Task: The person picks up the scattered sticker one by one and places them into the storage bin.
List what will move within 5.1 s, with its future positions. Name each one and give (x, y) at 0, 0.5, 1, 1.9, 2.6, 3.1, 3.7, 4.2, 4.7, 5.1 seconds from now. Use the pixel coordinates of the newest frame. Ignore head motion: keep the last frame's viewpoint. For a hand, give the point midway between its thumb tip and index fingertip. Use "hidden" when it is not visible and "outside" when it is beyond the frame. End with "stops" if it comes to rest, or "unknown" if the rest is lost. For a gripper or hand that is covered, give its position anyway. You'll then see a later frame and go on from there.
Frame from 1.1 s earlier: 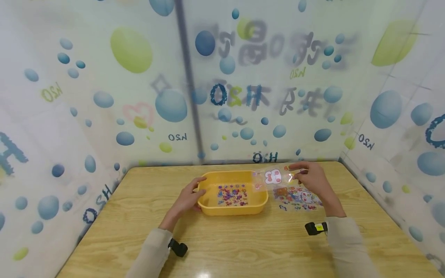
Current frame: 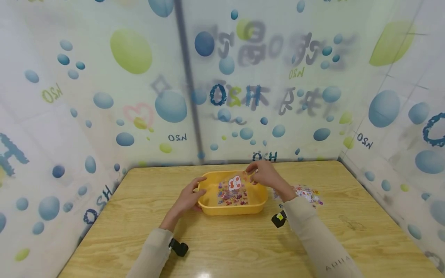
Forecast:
clear sticker sheet with white cat and red bow: (234, 184) (231, 187) (228, 191) stops
right hand: (245, 176) (241, 177) (236, 180) (242, 183) (245, 187) (244, 189) (245, 189) (243, 186) (249, 179) (264, 178)

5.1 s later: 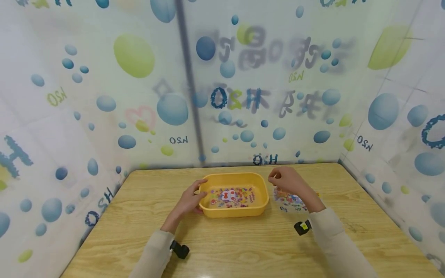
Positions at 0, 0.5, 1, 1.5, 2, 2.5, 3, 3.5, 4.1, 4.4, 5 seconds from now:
clear sticker sheet with brown bear and white cat: (293, 197) (293, 197) (293, 197) (295, 194) (297, 195) (298, 195) (300, 195) (299, 195) (300, 193) (302, 191) (302, 182)
right hand: (265, 180) (285, 184) (296, 189) (310, 196) (316, 196) (316, 197) (320, 194) (318, 194) (320, 190) (320, 187) (322, 180)

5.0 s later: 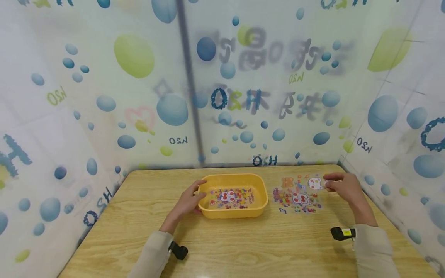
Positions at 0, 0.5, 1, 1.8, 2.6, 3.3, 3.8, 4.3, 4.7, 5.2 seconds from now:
clear sticker sheet with brown bear and white cat: (302, 183) (298, 178) (289, 178) (258, 180) (226, 189) (227, 195) (229, 197) stops
right hand: (321, 181) (318, 176) (308, 174) (274, 173) (239, 180) (239, 185) (240, 186) unknown

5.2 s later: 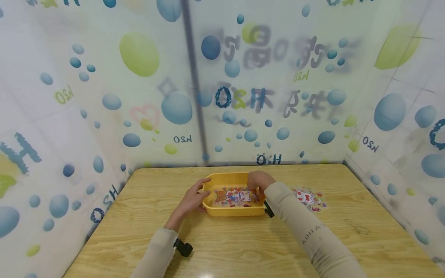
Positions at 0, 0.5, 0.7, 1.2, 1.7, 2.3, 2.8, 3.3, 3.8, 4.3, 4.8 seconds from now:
right hand: (249, 190) (250, 184) (253, 180) (273, 178) (287, 183) (308, 189) (313, 197) (314, 200) (315, 199) (314, 197) (315, 191)

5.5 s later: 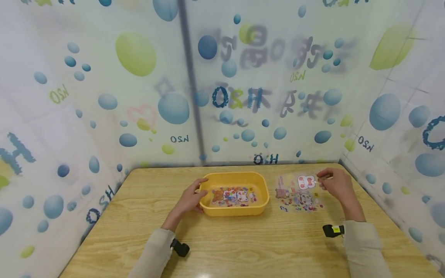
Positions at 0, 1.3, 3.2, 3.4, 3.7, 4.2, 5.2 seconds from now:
clear sticker sheet with pink rabbit and white cat: (299, 183) (258, 180) (230, 194) (230, 194) stops
right hand: (315, 179) (273, 173) (242, 184) unknown

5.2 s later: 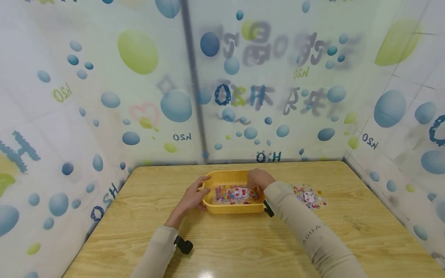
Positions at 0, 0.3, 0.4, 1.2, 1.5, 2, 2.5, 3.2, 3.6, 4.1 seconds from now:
right hand: (250, 189) (249, 183) (249, 181) (269, 177) (279, 182) (304, 187) (312, 195) (312, 197) (312, 195) (314, 192)

